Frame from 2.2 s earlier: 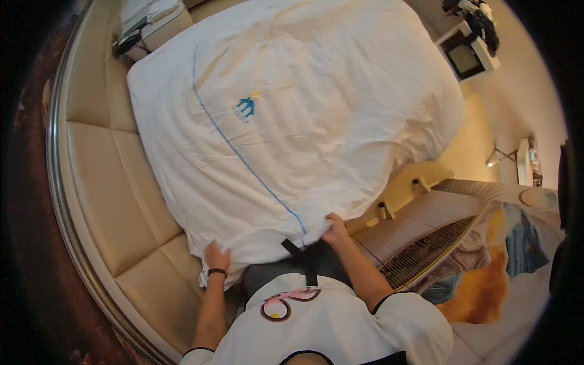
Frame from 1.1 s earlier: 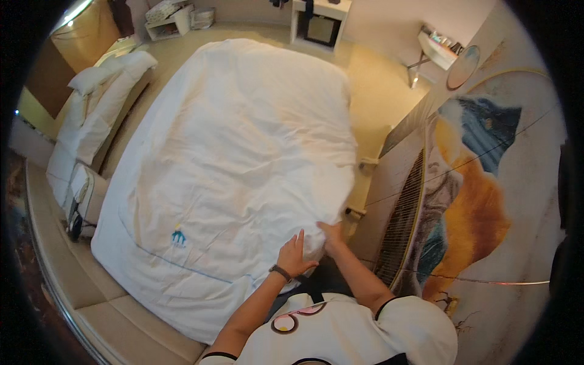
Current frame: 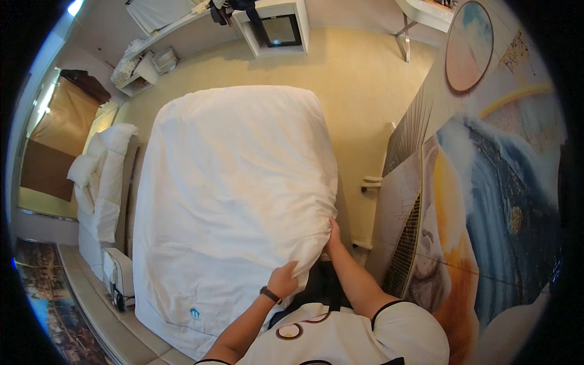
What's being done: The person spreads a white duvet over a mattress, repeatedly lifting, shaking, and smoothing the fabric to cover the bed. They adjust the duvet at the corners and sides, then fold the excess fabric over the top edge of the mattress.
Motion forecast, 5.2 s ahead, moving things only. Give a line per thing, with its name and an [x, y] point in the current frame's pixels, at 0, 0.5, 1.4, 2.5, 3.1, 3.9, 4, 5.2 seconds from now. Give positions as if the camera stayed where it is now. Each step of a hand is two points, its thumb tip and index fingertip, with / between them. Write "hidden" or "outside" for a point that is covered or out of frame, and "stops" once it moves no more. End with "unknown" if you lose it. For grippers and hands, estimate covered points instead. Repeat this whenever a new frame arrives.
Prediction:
white duvet with blue logo: [233, 201] [226, 159] [223, 105] [219, 165] [230, 121] [227, 126] [228, 124] [179, 111]
left hand: [295, 275]/[297, 261] [309, 197]/[304, 186] [292, 121]/[292, 116] [308, 152]/[317, 154] [313, 83]/[313, 93] [330, 66]/[326, 79] [334, 59]/[332, 74] [231, 48]/[218, 60]
right hand: [326, 214]/[320, 212] [323, 166]/[320, 163] [326, 95]/[331, 101] [254, 55]/[256, 65] [246, 49]/[247, 57] [281, 76]/[288, 82] [277, 80]/[282, 87] [200, 69]/[196, 74]

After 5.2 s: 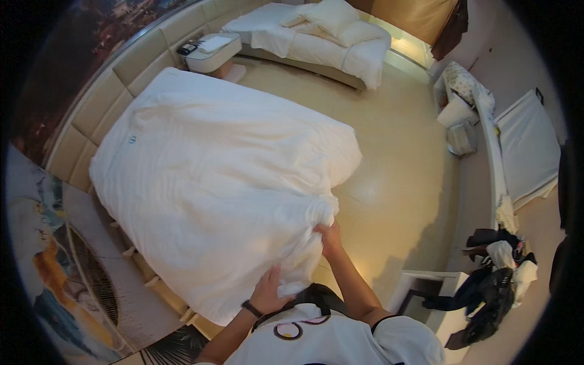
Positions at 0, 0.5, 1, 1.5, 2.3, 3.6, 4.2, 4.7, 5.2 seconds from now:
white duvet with blue logo: [228, 187] [249, 166] [298, 130] [292, 130] [260, 105] [314, 64] [271, 72] [296, 94] [290, 127]
left hand: [295, 298]/[287, 270] [313, 259]/[316, 252] [374, 196]/[357, 165] [364, 191]/[362, 185] [369, 110]/[362, 110] [377, 81]/[373, 81] [367, 73]/[365, 73] [370, 81]/[364, 80] [364, 117]/[366, 124]
right hand: [317, 229]/[317, 218] [339, 218]/[326, 221] [362, 186]/[356, 177] [369, 158]/[362, 159] [365, 77]/[356, 82] [351, 68]/[352, 75] [297, 85]/[292, 83] [299, 66]/[292, 68] [296, 62]/[296, 67]

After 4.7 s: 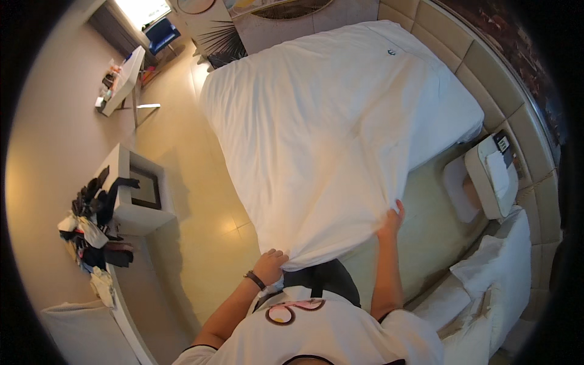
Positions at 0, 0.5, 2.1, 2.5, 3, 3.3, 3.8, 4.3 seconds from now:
white duvet with blue logo: [315, 137] [304, 139] [352, 110] [382, 110] [394, 85] [392, 77] [400, 58] [410, 59]
left hand: [283, 268]/[289, 261] [288, 265]/[283, 264] [341, 241]/[344, 237] [358, 239]/[357, 236] [419, 161]/[417, 156] [424, 158]/[427, 156] [442, 111]/[435, 99] [456, 113]/[450, 108]
right hand: [390, 211]/[396, 204] [401, 212]/[396, 212] [356, 222]/[352, 222] [398, 179]/[399, 176] [410, 185]/[410, 180] [439, 143]/[432, 144] [436, 127]/[436, 119] [449, 105]/[440, 108]

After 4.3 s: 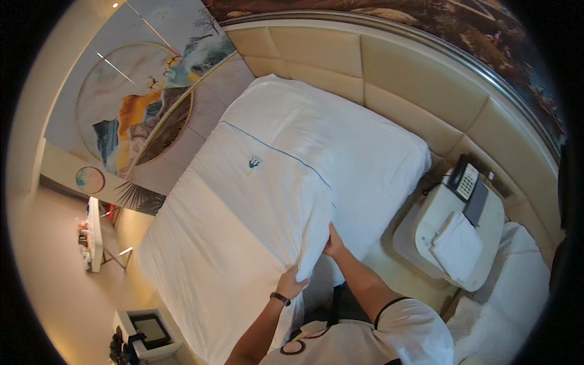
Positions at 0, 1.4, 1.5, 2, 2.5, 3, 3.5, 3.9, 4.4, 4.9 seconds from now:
white duvet with blue logo: [228, 228] [227, 219] [225, 219] [240, 207] [258, 196] [253, 195] [241, 216] [245, 213] [269, 200] [302, 196]
left hand: [309, 278]/[302, 267] [269, 219]/[272, 224] [271, 221]/[273, 224] [331, 235]/[324, 231] [351, 207]/[345, 201] [388, 219]/[373, 199] [374, 236]/[370, 220] [387, 193]/[382, 180] [394, 168]/[384, 162] [457, 190]/[458, 183]
right hand: [327, 224]/[319, 228] [311, 227]/[313, 223] [319, 246]/[321, 241] [349, 220]/[351, 224] [383, 197]/[382, 197] [380, 127]/[376, 124] [396, 195]/[394, 191] [430, 192]/[418, 185] [411, 187]/[407, 171] [459, 162]/[452, 156]

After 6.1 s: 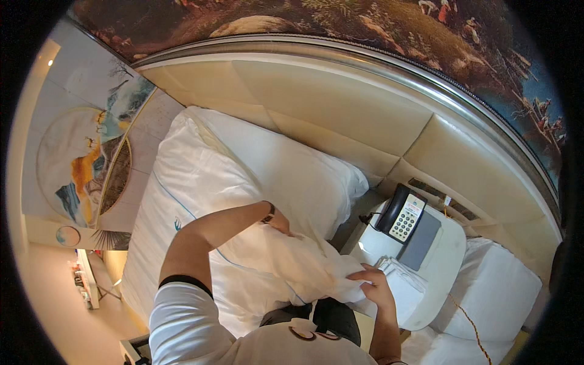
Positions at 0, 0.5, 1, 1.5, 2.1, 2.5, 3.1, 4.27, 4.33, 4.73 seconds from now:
white duvet with blue logo: [196, 219] [202, 229] [209, 222] [215, 229] [239, 242] [261, 232] [227, 250] [202, 313] [206, 321] [198, 329]
left hand: [289, 241]/[284, 242] [288, 240]/[290, 236] [302, 249]/[310, 242] [303, 255]/[307, 251] [276, 182]/[280, 175] [283, 168]/[277, 153] [291, 324]/[282, 322] [263, 350]/[268, 342] [263, 352]/[267, 343] [248, 364]/[248, 355]
right hand: [364, 286]/[351, 280] [349, 299]/[334, 292] [349, 306]/[336, 300] [347, 309]/[337, 301] [376, 270]/[372, 259] [384, 165]/[382, 157] [308, 295]/[320, 292] [292, 322]/[293, 326] [281, 326]/[282, 330] [273, 327]/[275, 326]

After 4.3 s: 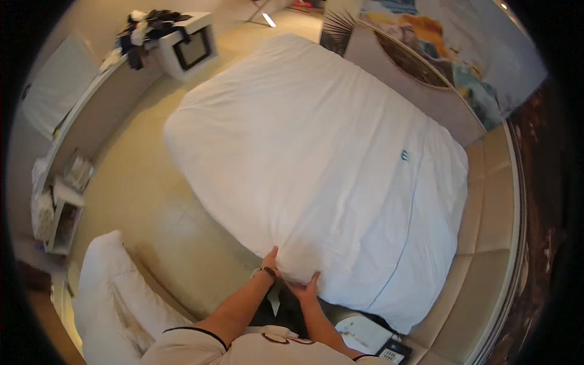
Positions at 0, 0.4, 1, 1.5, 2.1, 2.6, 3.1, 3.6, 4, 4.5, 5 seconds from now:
white duvet with blue logo: [315, 173] [307, 162] [246, 137] [249, 125] [280, 114] [220, 96] [212, 100] [240, 119] [231, 124] [205, 105] [202, 108]
left hand: [277, 246]/[284, 249] [249, 221]/[259, 217] [227, 207]/[240, 207] [195, 180]/[204, 181] [172, 146]/[183, 146] [156, 140]/[164, 140] [150, 139]/[159, 140] [134, 143]/[139, 145] [130, 150]/[132, 153] [139, 142]/[139, 149] [139, 127]/[139, 131]
right hand: [314, 270]/[302, 266] [324, 270]/[318, 266] [261, 245]/[268, 231] [230, 208]/[224, 210] [225, 169]/[220, 168] [187, 155]/[186, 155] [177, 166]/[180, 166] [167, 185]/[169, 188] [148, 172]/[147, 172] [147, 161]/[148, 157] [130, 175]/[135, 180]

